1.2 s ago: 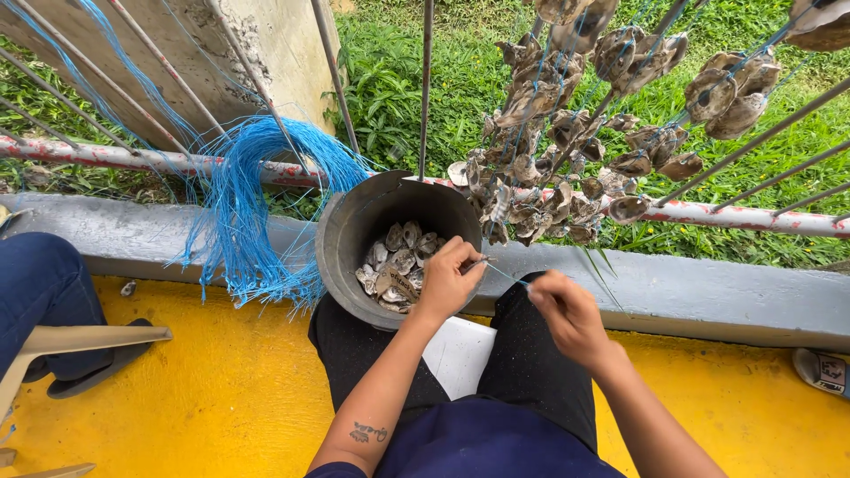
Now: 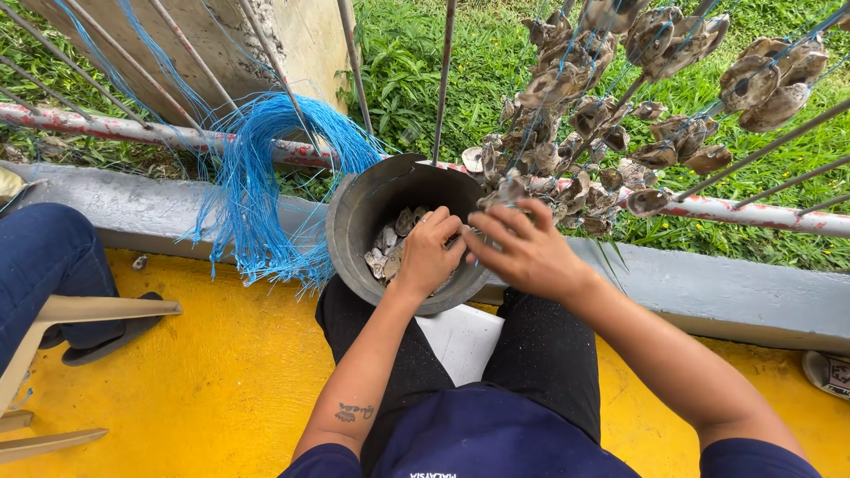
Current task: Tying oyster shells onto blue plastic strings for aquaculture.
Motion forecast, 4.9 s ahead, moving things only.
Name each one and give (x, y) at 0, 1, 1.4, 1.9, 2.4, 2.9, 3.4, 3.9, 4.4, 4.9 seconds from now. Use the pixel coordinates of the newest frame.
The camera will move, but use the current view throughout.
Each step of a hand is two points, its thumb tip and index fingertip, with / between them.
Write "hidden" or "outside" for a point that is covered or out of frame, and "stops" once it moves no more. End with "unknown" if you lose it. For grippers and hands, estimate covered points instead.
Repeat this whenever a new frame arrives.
blue plastic string: (470, 231) (511, 289) (510, 297) (511, 295) (529, 285) (523, 286) (518, 298) (541, 268) (535, 224) (519, 221)
flat grey-brown oyster shell: (461, 239) (506, 251) (518, 261) (507, 251) (523, 239) stops
rough mottled oyster shell: hidden hidden hidden hidden hidden hidden hidden (422, 202) (474, 201) (493, 221)
left hand: (467, 235)/(459, 236) (515, 260)/(512, 252) (516, 273)/(516, 266) (516, 260)/(510, 258) (472, 224)/(472, 209) (393, 229)/(390, 225) (401, 236)/(396, 224) (414, 202)/(411, 196) (463, 210)/(464, 199) (483, 221)/(491, 213)
right hand: (475, 257)/(473, 241) (468, 360)/(487, 358) (469, 357)/(487, 357) (475, 363)/(494, 368) (485, 334)/(487, 332) (505, 337)/(503, 331) (502, 352)/(499, 345) (533, 320)/(524, 294) (541, 248)/(535, 235) (523, 230)/(526, 221)

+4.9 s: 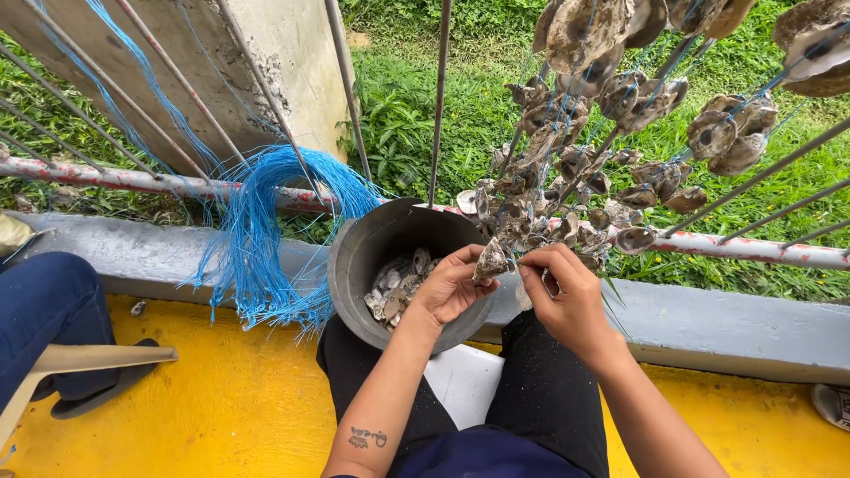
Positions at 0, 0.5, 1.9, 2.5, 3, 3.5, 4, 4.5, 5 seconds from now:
blue plastic string: (518, 262) (528, 257) (520, 273) (514, 293) (483, 250) (532, 277) (536, 268) (535, 257) (533, 261)
rough mottled oyster shell: (493, 260) (498, 264) (510, 283) (511, 299) (512, 311) (524, 286) (530, 300) (529, 283) (526, 280)
left hand: (483, 261)/(490, 253) (486, 264)/(488, 253) (500, 288)/(501, 276) (524, 325)/(542, 319) (520, 303)/(513, 300) (532, 267)/(529, 266) (539, 277)/(535, 274) (531, 266)/(535, 250) (530, 270)/(527, 261)
right hand: (522, 270)/(524, 261) (532, 272)/(529, 263) (514, 300)/(517, 291) (492, 382)/(488, 374) (509, 353)/(501, 340) (545, 293)/(541, 282) (553, 266)/(550, 257) (543, 253)/(536, 249) (540, 269)/(553, 248)

